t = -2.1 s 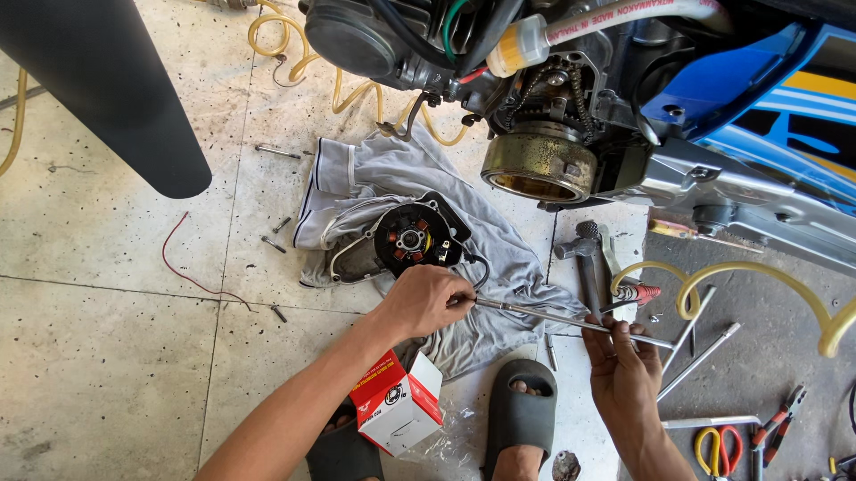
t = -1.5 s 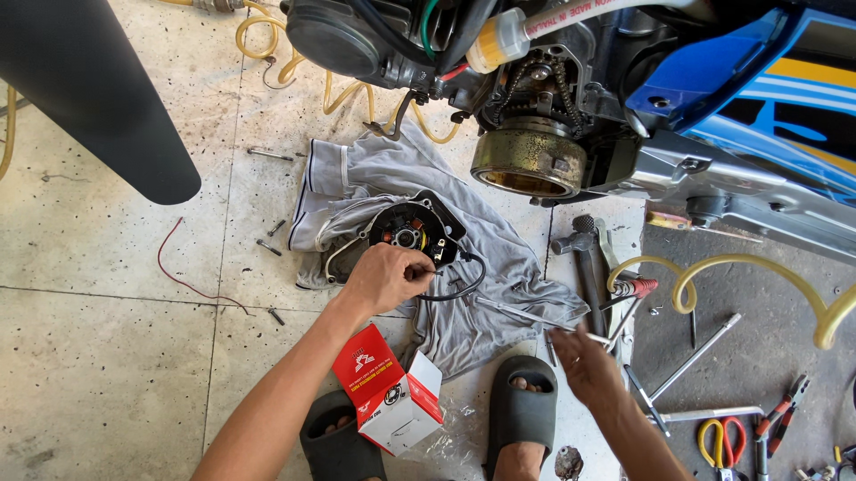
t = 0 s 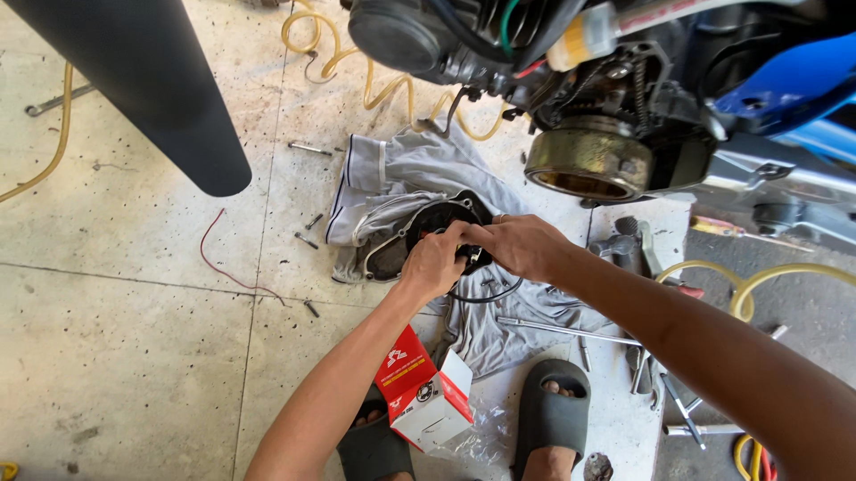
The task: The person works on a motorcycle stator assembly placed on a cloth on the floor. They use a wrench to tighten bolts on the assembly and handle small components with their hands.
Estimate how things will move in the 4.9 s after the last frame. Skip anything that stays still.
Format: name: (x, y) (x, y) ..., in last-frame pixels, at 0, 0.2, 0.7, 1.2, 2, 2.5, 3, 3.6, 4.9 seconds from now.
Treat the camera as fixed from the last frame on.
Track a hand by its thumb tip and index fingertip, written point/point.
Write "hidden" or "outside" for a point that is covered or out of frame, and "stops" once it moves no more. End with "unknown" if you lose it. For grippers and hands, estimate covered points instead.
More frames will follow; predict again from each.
left hand: (460, 256)/(468, 236) (460, 254)/(465, 232) (464, 255)/(469, 245) (469, 256)/(470, 255) (467, 255)/(463, 254) (469, 256)/(467, 256) (469, 252)/(470, 254) stops

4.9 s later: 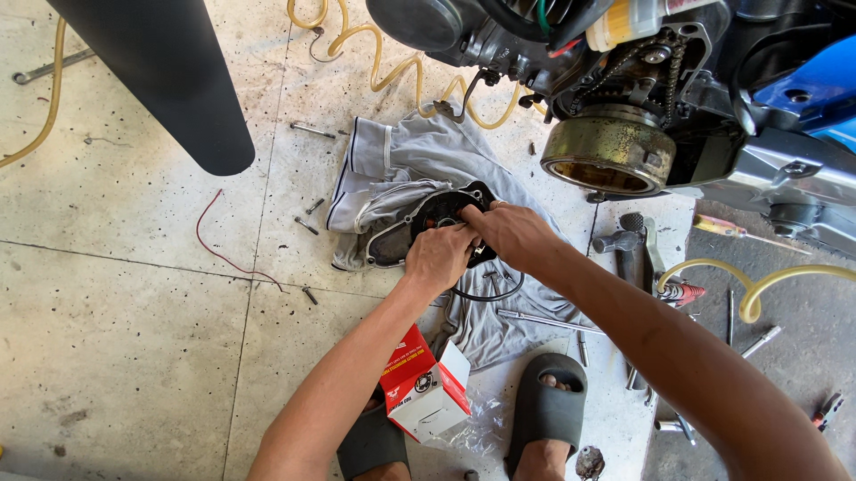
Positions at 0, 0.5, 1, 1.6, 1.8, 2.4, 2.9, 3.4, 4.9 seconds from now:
right hand: (492, 237)/(481, 228) (491, 233)/(482, 229) (495, 236)/(461, 208) (497, 236)/(466, 208) (500, 240)/(464, 202) (497, 236)/(456, 198) (495, 235)/(490, 236) stops

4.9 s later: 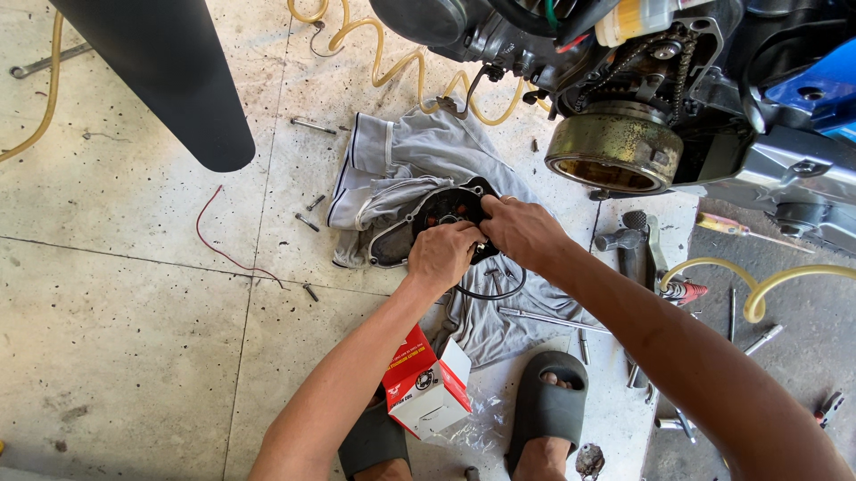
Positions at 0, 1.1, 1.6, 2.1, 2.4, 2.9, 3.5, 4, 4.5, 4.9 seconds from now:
T-handle socket wrench: (566, 322) (566, 322) (566, 322) (566, 322) (588, 341) (620, 338) (558, 314) (553, 308) stops
black stator cover assembly with cable: (441, 222) (442, 222) (441, 222) (457, 233) stops
left hand: (472, 244)/(480, 239) (474, 243)/(478, 240) (473, 242)/(477, 241) (476, 259)/(484, 258) (474, 264)/(485, 260) (474, 260)/(484, 263) (475, 258)/(486, 256) (488, 261)/(484, 253) (486, 262)/(488, 248) (488, 261)/(489, 247)
right hand: (493, 233)/(492, 235) (496, 235)/(495, 233) (489, 237)/(494, 235) (620, 332)/(603, 338) (603, 350)/(608, 346) (643, 359)/(663, 362) (563, 332)/(562, 329) (549, 322)/(555, 320) (541, 310)/(544, 312) (541, 298)/(562, 306)

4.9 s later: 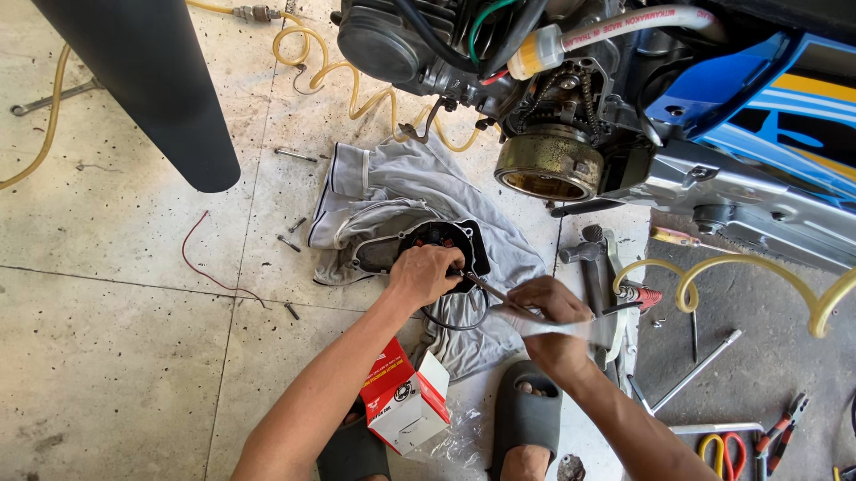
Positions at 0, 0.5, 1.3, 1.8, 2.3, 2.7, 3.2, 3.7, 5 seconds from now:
T-handle socket wrench: (516, 306) (521, 309) (521, 306) (520, 302) (515, 305) (515, 301) (517, 303) (517, 310) (497, 322)
right hand: (499, 298)/(517, 304) (500, 306)/(512, 311) (507, 301)/(512, 306) (505, 296)/(510, 301) (504, 300)/(503, 303) (501, 296)/(501, 298) (491, 300)/(490, 299) (498, 313)/(498, 314) (483, 326)/(495, 325)

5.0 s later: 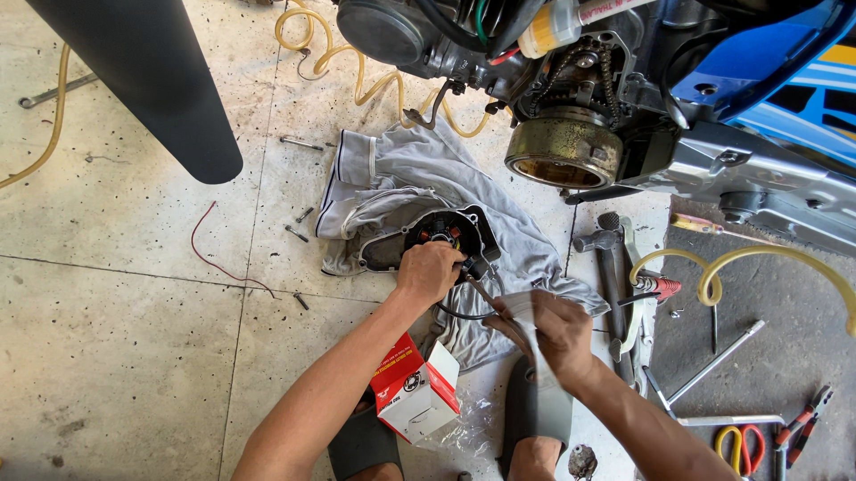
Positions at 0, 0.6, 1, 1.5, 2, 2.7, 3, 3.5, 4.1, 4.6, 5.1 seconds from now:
T-handle socket wrench: (506, 315) (512, 310) (514, 312) (514, 311) (510, 314) (516, 315) (512, 316) (514, 306) (518, 306) stops
right hand: (491, 319)/(504, 318) (496, 307)/(513, 309) (492, 314)/(507, 313) (489, 317)/(498, 321) (493, 319)/(505, 318) (490, 320)/(498, 315) (503, 315)/(500, 314) (502, 307)/(513, 304) (495, 317)/(506, 308) (506, 308)/(529, 302) (504, 308)/(511, 310)

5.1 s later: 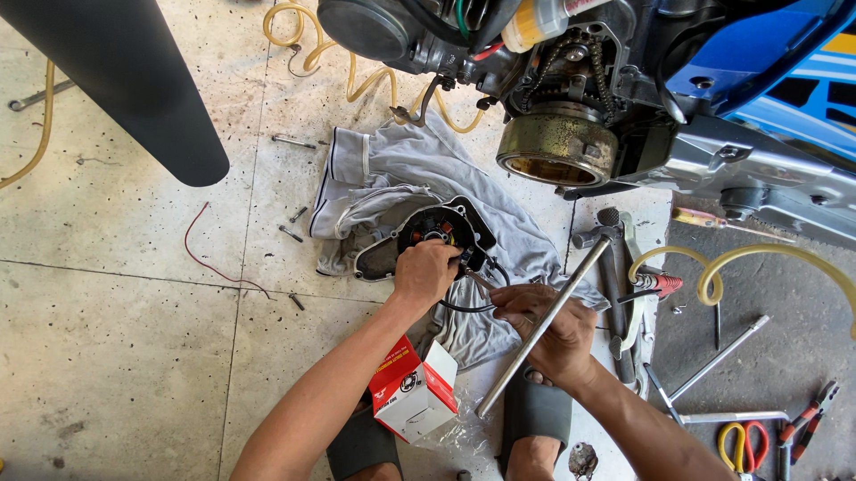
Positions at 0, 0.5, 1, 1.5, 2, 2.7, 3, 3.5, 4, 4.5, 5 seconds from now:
T-handle socket wrench: (515, 303) (518, 305) (527, 308) (526, 321) (547, 319) (535, 323) (531, 323) (548, 339) (547, 343) (551, 346) (556, 340)
black stator cover assembly with cable: (431, 240) (431, 241) (431, 241) (436, 247) (440, 252) (440, 252) (442, 249) (450, 255) (448, 260) stops
left hand: (457, 259)/(459, 252) (457, 263)/(459, 251) (458, 257)/(459, 239) (423, 248)/(400, 216) (435, 273)/(403, 216) (423, 297)/(407, 216) (423, 291)/(412, 207) (438, 300)/(423, 218) (435, 302)/(419, 227) stops
right hand: (499, 310)/(506, 312) (566, 328)/(535, 310) (585, 344)/(539, 312) (555, 363)/(545, 351) (612, 359)/(582, 328) (610, 360)/(566, 339) (562, 361)/(543, 340) (548, 358)/(584, 353) (543, 350)/(593, 374) (553, 353)/(598, 384) (571, 353)/(613, 384)

